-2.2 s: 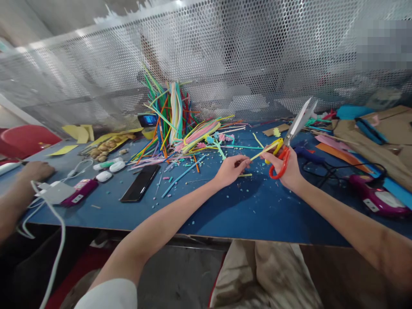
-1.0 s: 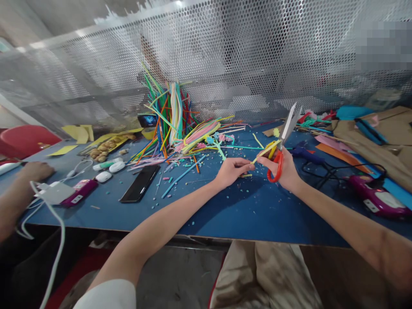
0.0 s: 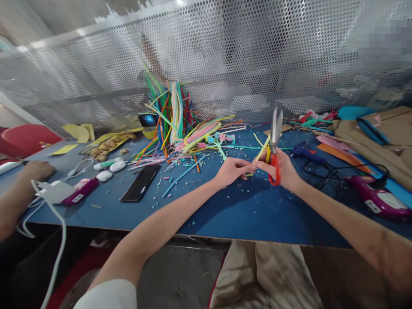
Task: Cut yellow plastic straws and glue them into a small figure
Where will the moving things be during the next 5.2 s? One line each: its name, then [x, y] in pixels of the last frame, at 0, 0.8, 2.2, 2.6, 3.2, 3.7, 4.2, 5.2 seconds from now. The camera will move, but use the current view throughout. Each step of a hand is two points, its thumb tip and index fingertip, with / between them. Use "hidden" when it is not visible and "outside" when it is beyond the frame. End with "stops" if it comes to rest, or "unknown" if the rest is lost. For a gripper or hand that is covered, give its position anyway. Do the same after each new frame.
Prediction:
scissors with red and yellow handles: [274, 147] [274, 147] [273, 148] [267, 154] [258, 163] [257, 163] [258, 165] [266, 151]
yellow plastic straw: [263, 149] [264, 151] [264, 151] [243, 131] [259, 138] [261, 138] [255, 138] [246, 152]
left hand: [257, 168]/[256, 170] [258, 170]/[256, 171] [257, 167]/[258, 171] [239, 149]/[240, 154] [245, 156]/[243, 162] [246, 156]/[244, 162] [246, 156]/[243, 161] [246, 164]/[245, 162]
right hand: [256, 164]/[264, 159] [257, 161]/[266, 156] [256, 160]/[266, 157] [259, 163]/[270, 160] [254, 178]/[262, 172] [255, 178]/[260, 173] [260, 177]/[264, 172] [260, 161]/[268, 160]

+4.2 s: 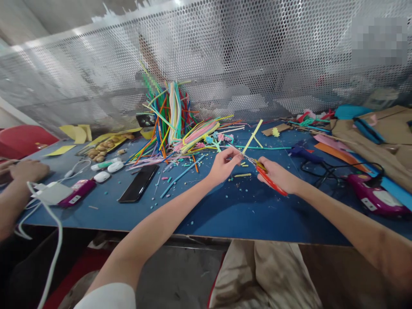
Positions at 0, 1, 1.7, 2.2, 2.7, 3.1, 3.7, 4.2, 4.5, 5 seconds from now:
scissors with red and yellow handles: [256, 165] [264, 150] [270, 146] [275, 142] [272, 143] [271, 144] [271, 143] [271, 146] [266, 151] [273, 144]
yellow plastic straw: [252, 137] [244, 151] [244, 151] [244, 151] [244, 151] [241, 150] [243, 137] [259, 141] [261, 151] [260, 155]
left hand: [244, 156]/[241, 161] [245, 163]/[243, 162] [256, 162]/[253, 164] [240, 155]/[234, 154] [241, 156]/[235, 157] [239, 153]/[234, 154] [237, 142]/[238, 142] [256, 158]/[255, 158] [256, 165]/[255, 161] [254, 164]/[253, 166]
right hand: [258, 177]/[262, 172] [258, 161]/[266, 159] [257, 160]/[263, 156] [263, 152]/[270, 150] [262, 155]/[268, 152] [261, 156]/[267, 153] [261, 155]/[268, 152] [259, 158]/[267, 154] [255, 163]/[263, 157] [261, 155]/[269, 152]

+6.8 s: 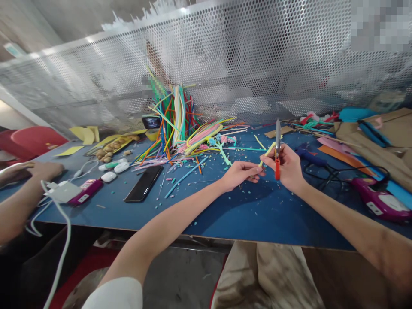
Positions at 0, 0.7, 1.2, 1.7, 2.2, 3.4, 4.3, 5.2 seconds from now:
scissors with red and yellow handles: [277, 150] [267, 153] [264, 161] [264, 161] [263, 161] [261, 164] [262, 165] [279, 144]
yellow plastic straw: [267, 154] [242, 134] [252, 138] [250, 141] [251, 141] [254, 143] hidden hidden
left hand: [263, 170]/[265, 172] [244, 149]/[246, 148] [248, 155]/[248, 157] [247, 156]/[251, 158] [248, 158]/[250, 160] [246, 161]/[249, 162] [249, 161]/[250, 162] [244, 161]/[248, 160]
right hand: [263, 159]/[272, 156] [262, 164]/[272, 161] [260, 174]/[266, 170] [261, 174]/[267, 169] [260, 174]/[267, 170] [264, 177]/[269, 170] [265, 176]/[270, 172] [271, 156]/[281, 155]

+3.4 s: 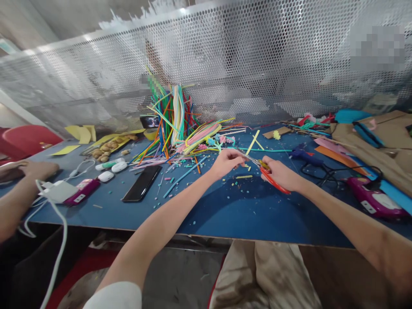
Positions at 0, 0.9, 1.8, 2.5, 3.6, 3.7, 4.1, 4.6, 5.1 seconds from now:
scissors with red and yellow handles: [259, 164] [261, 165] [277, 144] [274, 146] [271, 147] [271, 147] [268, 149] [277, 149] [288, 144]
yellow plastic straw: [252, 143] hidden hidden [226, 166] [226, 166] [226, 166] [226, 166] [256, 158] [258, 153]
left hand: [245, 160]/[247, 162] [247, 160]/[249, 161] [243, 161]/[246, 160] [229, 155]/[231, 153] [226, 152]/[227, 153] [225, 153]/[226, 154] [226, 147]/[226, 146] [251, 161]/[253, 158] [249, 159]/[249, 158]
right hand: [262, 176]/[267, 170] [263, 176]/[268, 172] [269, 156]/[279, 154] [267, 156]/[276, 155] [264, 159]/[275, 157] [265, 160]/[274, 157] [261, 162]/[273, 159] [261, 160]/[271, 154] [268, 152]/[278, 149]

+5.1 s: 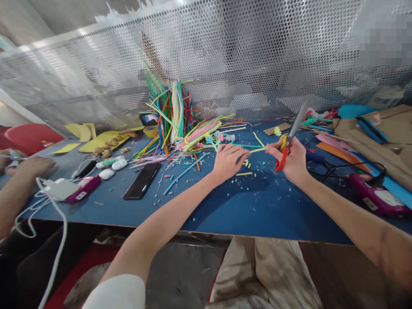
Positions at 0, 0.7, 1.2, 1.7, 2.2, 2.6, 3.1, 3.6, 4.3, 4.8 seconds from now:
scissors with red and yellow handles: [288, 140] [297, 136] [288, 138] [291, 139] [271, 147] [277, 142] [272, 145] [270, 148] stops
yellow plastic straw: [257, 150] [262, 143] [260, 149] [251, 144] [260, 151] [262, 152] [260, 153] [261, 152] [242, 137] [259, 154]
left hand: [249, 156]/[249, 155] [259, 177]/[255, 175] [239, 151]/[239, 146] [247, 153]/[248, 155] [253, 160]/[251, 164] [250, 164]/[244, 162] [248, 158]/[249, 158] [254, 164]/[256, 163] [244, 149]/[245, 150] [253, 162]/[252, 161]
right hand: [268, 149]/[279, 146] [273, 144]/[284, 143] [269, 148]/[281, 146] [280, 141]/[270, 153] [256, 157]/[257, 158] [262, 153]/[262, 154] [260, 154]/[260, 154] [257, 159]/[257, 158] [262, 158]/[273, 163] [260, 157]/[260, 157]

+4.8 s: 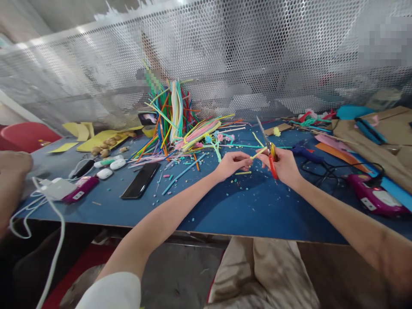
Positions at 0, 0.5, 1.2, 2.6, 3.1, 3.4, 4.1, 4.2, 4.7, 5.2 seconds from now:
scissors with red and yellow handles: [268, 148] [266, 150] [266, 150] [259, 160] [267, 149] [264, 152] [264, 149] [262, 150] [271, 144] [272, 143]
yellow plastic straw: [259, 154] [258, 156] [241, 134] [245, 140] [234, 157] [228, 164] [250, 156] [252, 156] [261, 151] [261, 151]
left hand: [252, 162]/[252, 161] [254, 165]/[255, 164] [240, 147]/[240, 149] [245, 156]/[242, 156] [245, 157]/[245, 157] [237, 154]/[234, 156] [251, 153]/[249, 159] [254, 155]/[251, 160] [246, 164]/[248, 163] [246, 158]/[245, 159]
right hand: [259, 157]/[259, 158] [259, 160]/[258, 161] [260, 161]/[270, 163] [261, 171]/[266, 169] [265, 158]/[272, 158] [260, 161]/[269, 161] [254, 161]/[260, 158] [253, 163]/[259, 158] [260, 157]/[266, 155] [261, 157]/[266, 155]

